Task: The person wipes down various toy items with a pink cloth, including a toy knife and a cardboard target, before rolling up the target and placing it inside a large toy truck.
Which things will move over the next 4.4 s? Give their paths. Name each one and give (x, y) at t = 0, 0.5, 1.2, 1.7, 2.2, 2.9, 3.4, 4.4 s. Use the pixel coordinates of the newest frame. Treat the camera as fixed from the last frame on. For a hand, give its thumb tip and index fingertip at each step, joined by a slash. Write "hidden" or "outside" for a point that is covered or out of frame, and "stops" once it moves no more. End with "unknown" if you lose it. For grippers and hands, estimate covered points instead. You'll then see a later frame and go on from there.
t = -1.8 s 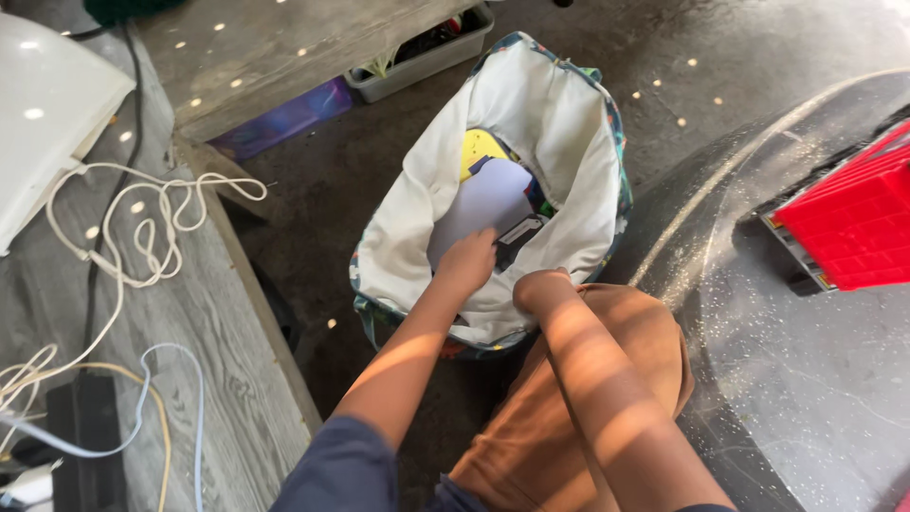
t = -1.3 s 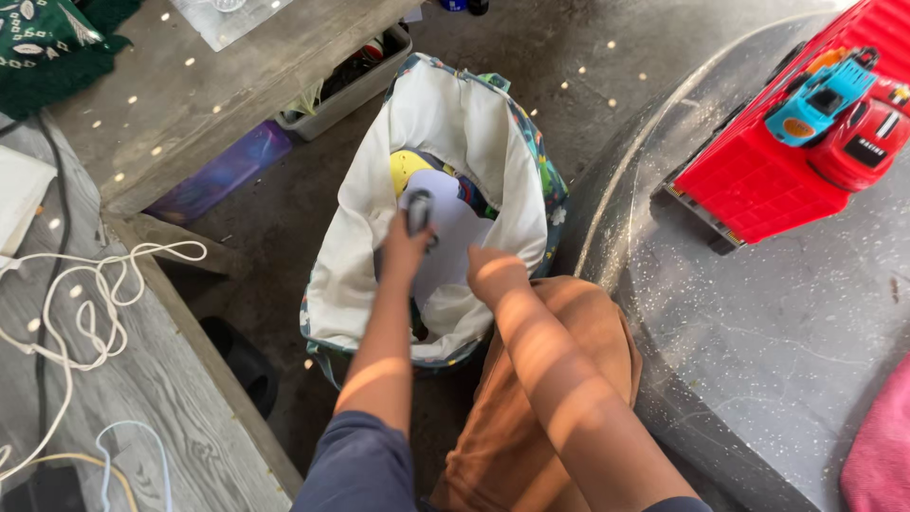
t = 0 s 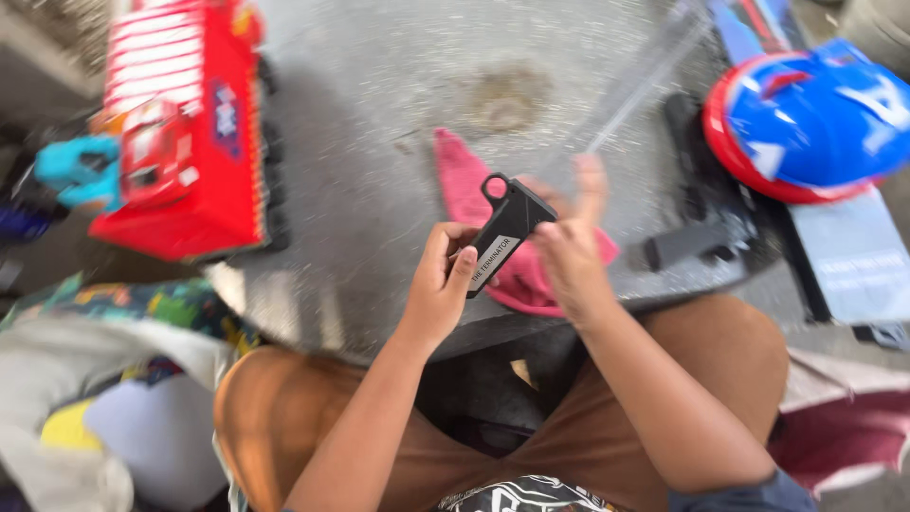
toy knife with clear blade and black handle: (547, 178) (472, 246) (512, 195) (516, 187) (522, 181) (535, 189) (535, 198) (503, 191)
left hand: (479, 250)/(482, 235) (519, 254)/(518, 237) (525, 256)/(534, 212) (515, 247)/(536, 209) (527, 252)/(505, 226) (519, 260)/(499, 238) (524, 270)/(500, 246) (467, 221)/(528, 205)
right hand: (547, 227)/(586, 165) (512, 313)/(542, 226) (547, 273)/(530, 247) (534, 279)/(542, 234) (530, 284)/(547, 247) (534, 299)/(550, 259) (536, 316)/(558, 268) (528, 296)/(538, 261)

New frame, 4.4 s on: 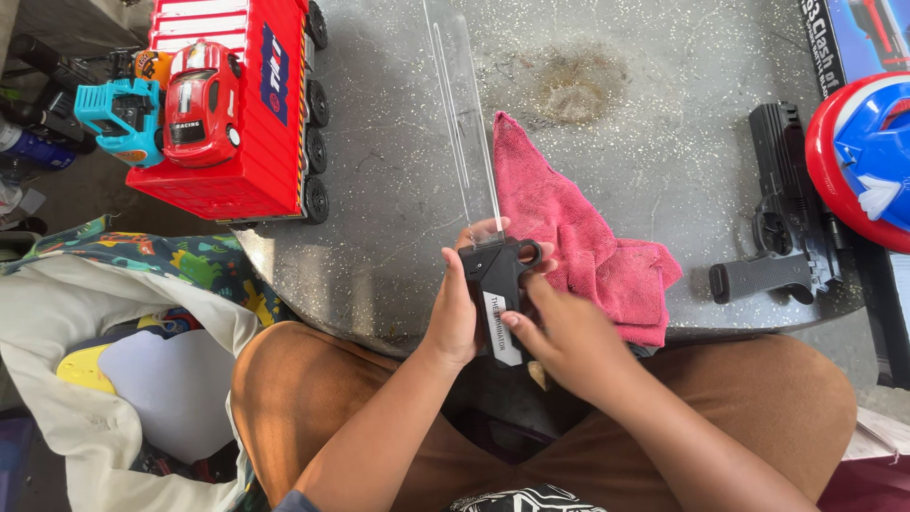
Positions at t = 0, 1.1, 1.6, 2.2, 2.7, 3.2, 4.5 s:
toy knife with clear blade and black handle: (481, 206) (478, 210) (492, 193) (512, 190) (504, 183) (481, 198) (491, 208)
left hand: (441, 249)/(508, 219) (452, 271)/(492, 227) (491, 263)/(488, 235) (511, 264)/(488, 242) (495, 255)/(481, 248) (455, 221)/(480, 206) (463, 236)/(479, 216)
right hand: (516, 313)/(524, 273) (500, 332)/(538, 248) (503, 305)/(514, 258) (512, 296)/(554, 245) (495, 307)/(542, 249) (557, 267)/(503, 309) (505, 353)/(487, 294)

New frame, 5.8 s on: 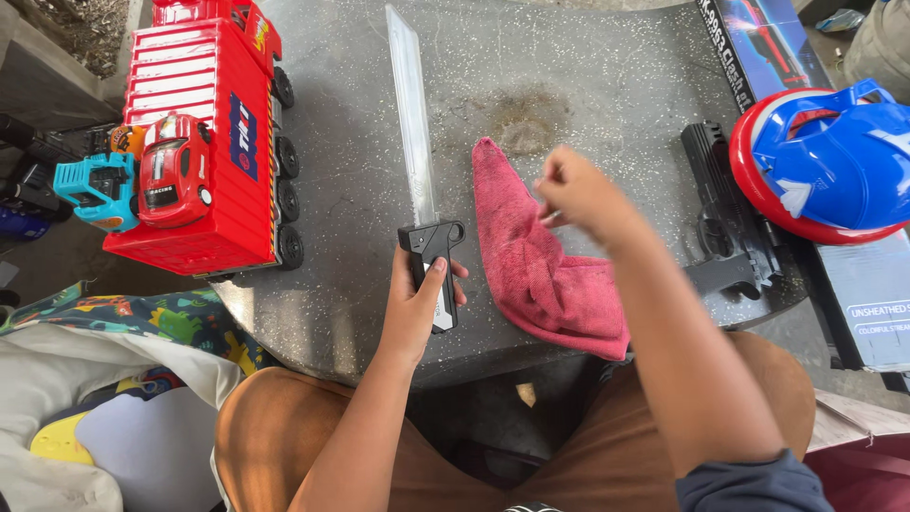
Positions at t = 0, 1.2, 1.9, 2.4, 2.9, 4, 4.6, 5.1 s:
toy knife with clear blade and black handle: (422, 196) (494, 217) (538, 239) (531, 231) (525, 259) (544, 189) (548, 212) (516, 264)
pink cloth: (540, 263) (540, 250) (540, 244) (519, 247) (540, 260) (526, 257) (556, 234) (652, 210)
left hand: (440, 259)/(435, 238) (480, 300)/(488, 278) (507, 314)/(514, 295) (498, 313)/(505, 300) (506, 329)/(512, 309) (505, 285)/(512, 262) (509, 295)/(519, 269) (447, 305)/(458, 287)
right hand: (533, 181)/(545, 185) (569, 234)/(517, 243) (562, 208)/(542, 199) (529, 242)/(517, 226) (573, 208)/(546, 207) (518, 229)/(506, 219) (573, 196)/(565, 182) (751, 169)/(706, 142)

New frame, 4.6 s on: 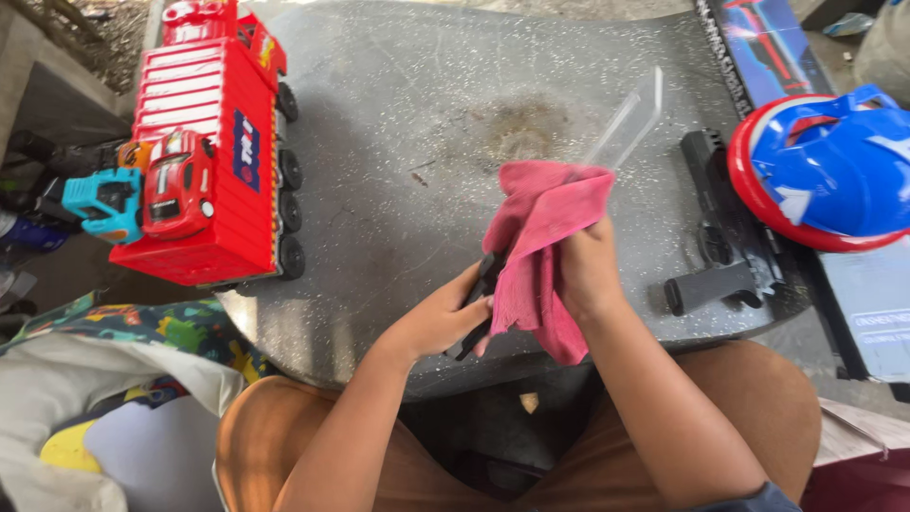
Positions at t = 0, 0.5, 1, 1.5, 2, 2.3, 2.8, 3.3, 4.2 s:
toy knife with clear blade and black handle: (533, 220) (503, 271) (451, 194) (394, 193) (401, 199) (415, 205) (388, 191) (398, 186) (461, 192)
pink cloth: (540, 242) (631, 216) (500, 274) (474, 274) (490, 284) (494, 283) (597, 166) (600, 106) (539, 237)
left hand: (496, 301)/(507, 276) (435, 312)/(448, 294) (446, 277)/(458, 247) (391, 252)/(443, 244) (399, 256)/(460, 249) (411, 262)/(466, 256) (410, 263)/(438, 244) (408, 249)/(429, 227) (486, 283)/(471, 269)
right hand: (556, 205)/(549, 191) (723, 176)/(682, 151) (440, 338)/(437, 304) (414, 356)/(414, 319) (442, 353)/(443, 325) (457, 336)/(443, 290) (704, 103)/(672, 56) (660, 138)/(626, 130) (491, 251)/(487, 219)

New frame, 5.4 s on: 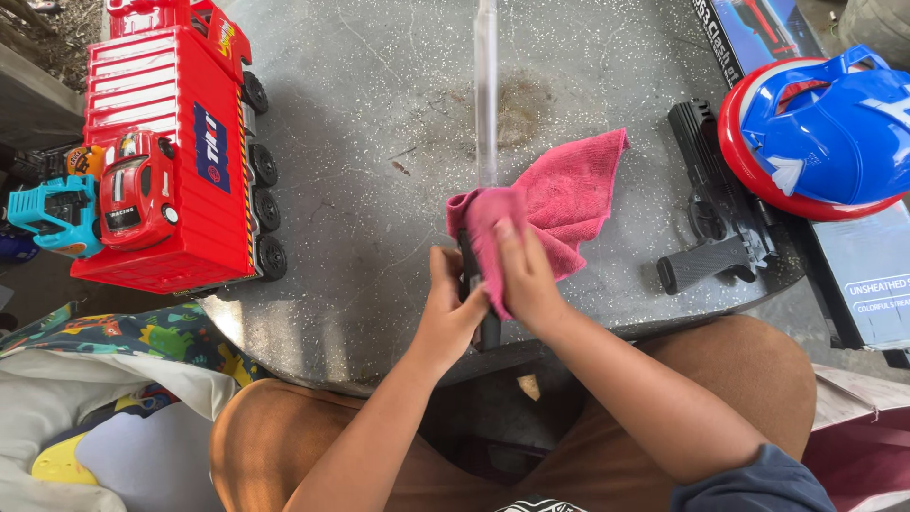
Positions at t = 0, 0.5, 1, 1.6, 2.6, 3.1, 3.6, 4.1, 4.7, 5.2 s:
toy knife with clear blade and black handle: (486, 174) (467, 196) (402, 215) (409, 203) (412, 214) (368, 214) (363, 232) (422, 203) (382, 256) (367, 252)
pink cloth: (540, 213) (538, 224) (512, 246) (503, 243) (543, 223) (520, 255) (538, 231) (539, 231) (499, 260) (499, 260)
left hand: (491, 284)/(467, 263) (442, 258)/(438, 236) (357, 247)/(405, 218) (384, 254)/(431, 220) (425, 233)/(435, 233) (378, 217)/(380, 203) (365, 233)/(384, 222) (396, 253)/(400, 191) (410, 255)/(420, 246) (388, 239)/(402, 235)
right hand: (504, 224)/(487, 213) (476, 246)/(470, 219) (418, 347)/(405, 283) (420, 303)/(420, 227) (481, 241)/(463, 248) (443, 353)/(405, 305) (486, 262)/(471, 231) (516, 262)/(499, 246) (521, 237)/(479, 245) (510, 257)/(502, 242)

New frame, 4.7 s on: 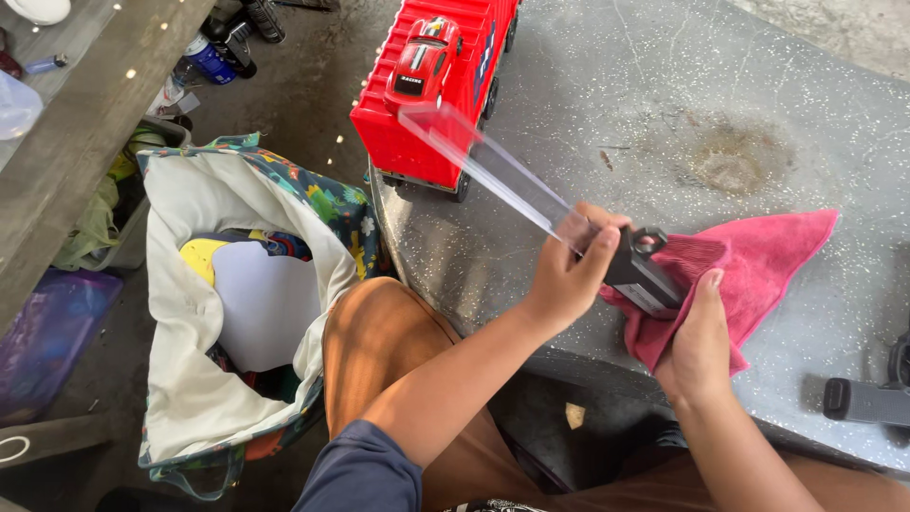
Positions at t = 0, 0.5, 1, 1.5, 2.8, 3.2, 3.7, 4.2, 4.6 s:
toy knife with clear blade and black handle: (562, 223) (567, 213) (605, 200) (652, 183) hidden hidden hidden (535, 135) (535, 135)
pink cloth: (718, 277) (737, 276) (756, 292) (704, 284) hidden hidden hidden (673, 250) (673, 250)
teal and orange toy excavator: (413, 52) (413, 52) (413, 52) (413, 52) (413, 52) (380, 183) (374, 185) (271, 68) (378, 152)
left hand: (615, 233)/(622, 229) (596, 209)/(607, 212) (640, 219)/(645, 226) (442, 236)/(434, 251) (373, 189)/(371, 161) (392, 198)/(382, 186) (395, 194)/(389, 182) (270, 93)/(254, 76) (349, 167)/(356, 142)
right hand: (719, 268)/(661, 257) (717, 281)/(693, 264) (683, 285)/(720, 241) (687, 219)/(691, 230) (515, 134)/(514, 103) (509, 146)/(509, 114) (507, 151)/(507, 117) (514, 101)/(514, 64) (430, 180)/(394, 120)

